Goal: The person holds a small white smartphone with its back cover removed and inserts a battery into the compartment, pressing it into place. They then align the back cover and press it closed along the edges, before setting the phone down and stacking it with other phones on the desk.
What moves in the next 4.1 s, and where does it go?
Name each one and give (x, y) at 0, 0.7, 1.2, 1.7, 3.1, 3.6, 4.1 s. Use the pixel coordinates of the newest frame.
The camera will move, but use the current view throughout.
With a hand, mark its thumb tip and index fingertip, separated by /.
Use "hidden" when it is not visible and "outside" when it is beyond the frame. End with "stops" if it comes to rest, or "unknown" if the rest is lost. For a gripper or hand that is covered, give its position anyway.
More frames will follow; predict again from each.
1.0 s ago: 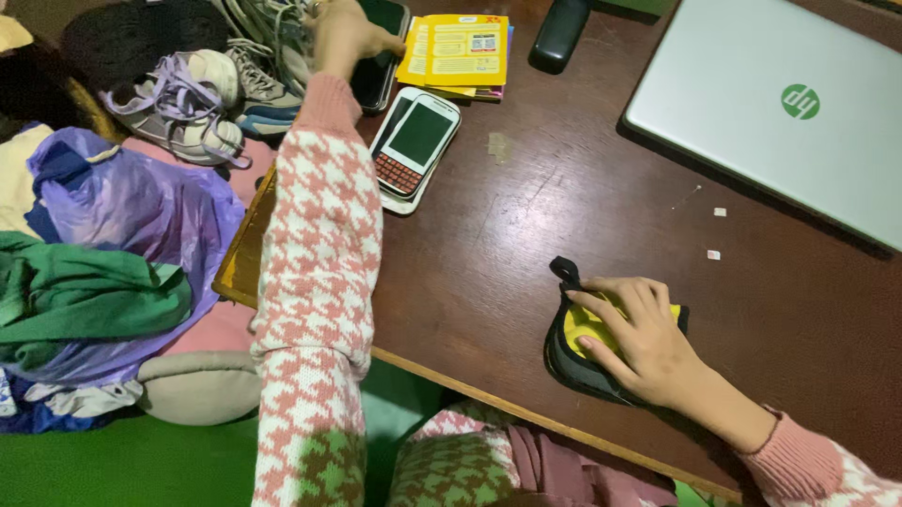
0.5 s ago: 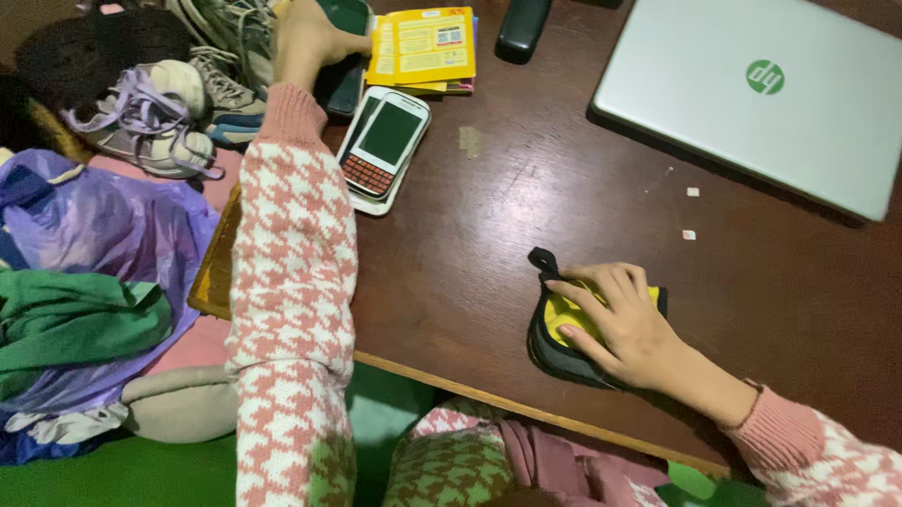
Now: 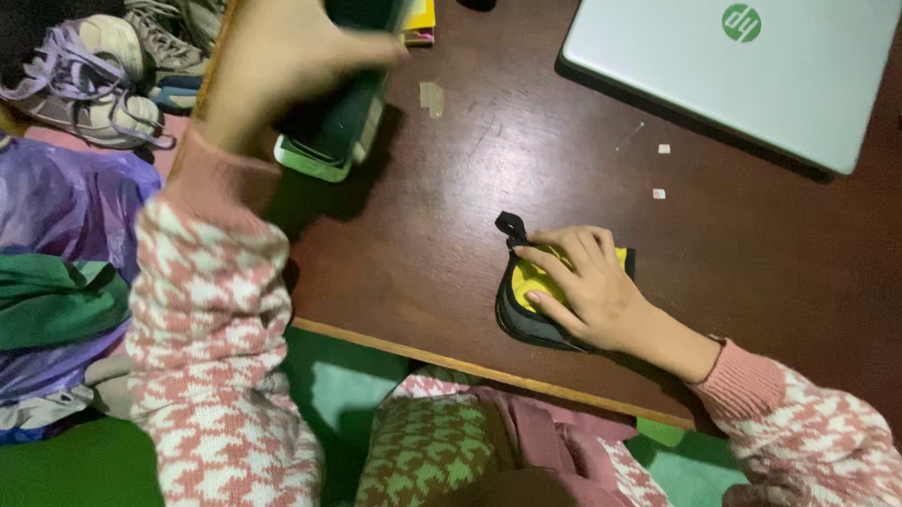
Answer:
dark touchscreen smartphone: (342, 82) (422, 117) (418, 122) (432, 112) (443, 127) (444, 131) (433, 135)
left hand: (402, 84)/(371, 24) (450, 120)/(406, 35) (445, 128)/(403, 45) (450, 125)/(407, 37) (470, 139)/(433, 55) (470, 131)/(423, 45) (462, 137)/(417, 59)

